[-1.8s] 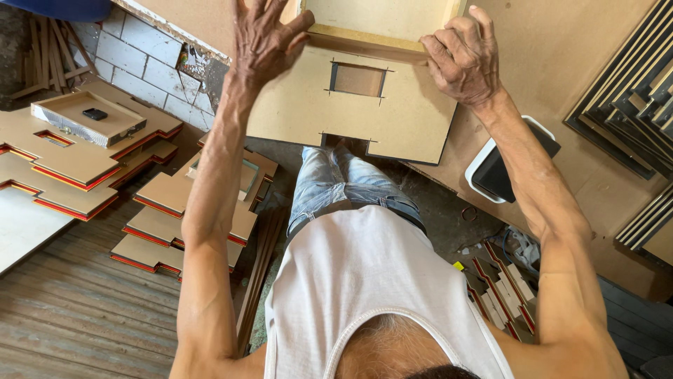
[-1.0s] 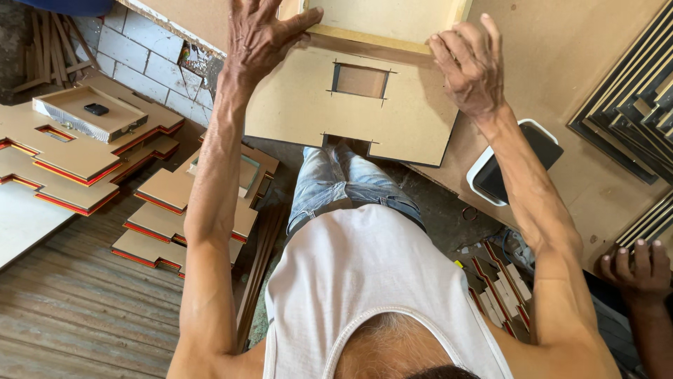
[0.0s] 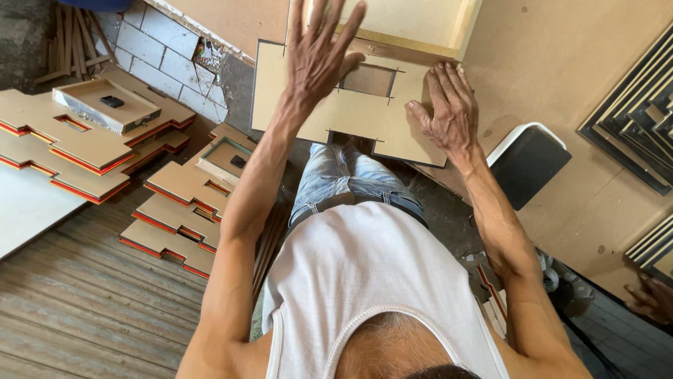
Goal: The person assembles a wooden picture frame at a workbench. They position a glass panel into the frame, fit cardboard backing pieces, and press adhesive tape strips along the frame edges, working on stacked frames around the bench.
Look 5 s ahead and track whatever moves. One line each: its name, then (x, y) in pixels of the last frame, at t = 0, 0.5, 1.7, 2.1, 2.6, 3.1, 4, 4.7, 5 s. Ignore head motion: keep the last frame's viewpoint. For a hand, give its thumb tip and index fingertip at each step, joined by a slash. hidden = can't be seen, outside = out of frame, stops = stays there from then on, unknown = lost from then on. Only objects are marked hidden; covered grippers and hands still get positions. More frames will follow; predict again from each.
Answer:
wooden clock frame with stepped backing panel: (370, 61) (374, 54) (375, 49) (371, 46) (366, 40) (367, 33) (359, 32) outside outside
left hand: (354, 53)/(351, 5) (347, 49)/outside (356, 74)/(368, 46) (366, 94)/(369, 56) (443, 63)/(442, 42) (441, 50)/(445, 19) (429, 5)/outside outside unknown
right hand: (410, 104)/(432, 72) (413, 107)/(432, 73) (383, 93)/(391, 73) (425, 92)/(432, 74) (420, 88)/(427, 80) (464, 79)/(477, 65) (419, 68)/(449, 29) (374, 92)/(430, 49) (293, 95)/(357, 57)

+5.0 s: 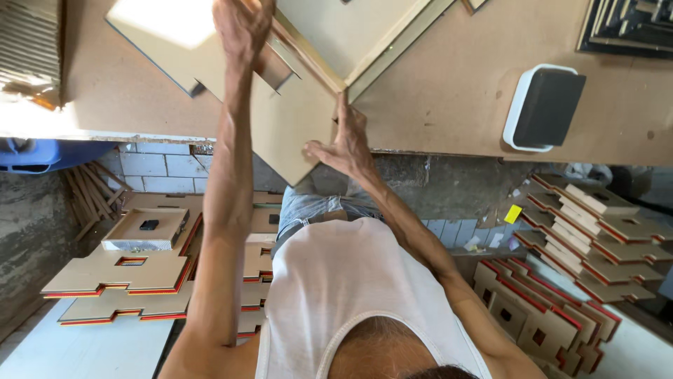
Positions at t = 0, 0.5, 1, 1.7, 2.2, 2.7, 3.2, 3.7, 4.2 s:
wooden clock frame with stepped backing panel: (310, 47) (306, 40) (333, 31) outside (328, 4) stops
brown paper tape strip: hidden hidden hidden hidden hidden hidden (501, 152) (538, 116) (546, 69)
right hand: (308, 148)/(348, 90) (364, 158)/(364, 134) (431, 95)/(434, 74) (438, 56)/(484, 29) (399, 102)/(420, 68) (349, 147)/(377, 88) (482, 168)/(513, 133) (537, 131)/(527, 120) (527, 84)/(533, 81)

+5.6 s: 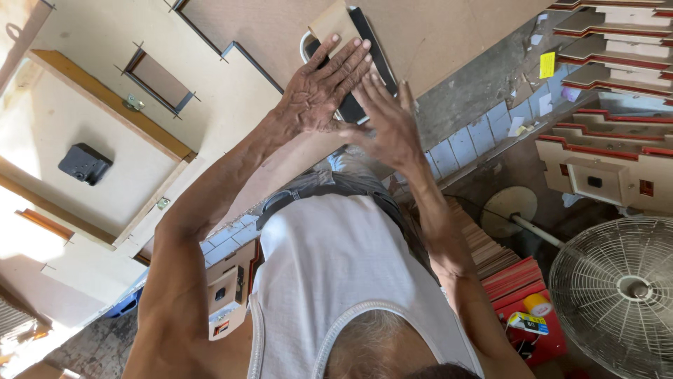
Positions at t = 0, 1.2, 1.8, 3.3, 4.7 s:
brown paper tape strip: (345, 53) (377, 81) (389, 114) (182, 183) (180, 174)
left hand: (359, 140)/(370, 58) (368, 113)/(380, 51) (368, 131)/(381, 57) (161, 215)/(156, 216) (151, 202)/(126, 211)
right hand: (352, 129)/(368, 90) (398, 129)/(401, 129) (412, 164)/(414, 164) (214, 144)/(220, 135) (209, 129)/(219, 120)

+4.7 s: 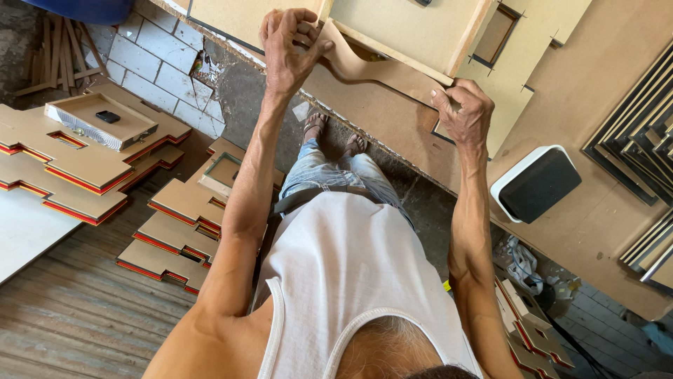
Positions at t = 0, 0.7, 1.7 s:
left hand: (332, 45)/(314, 18) (317, 22)/(312, 20) (320, 22)/(312, 22)

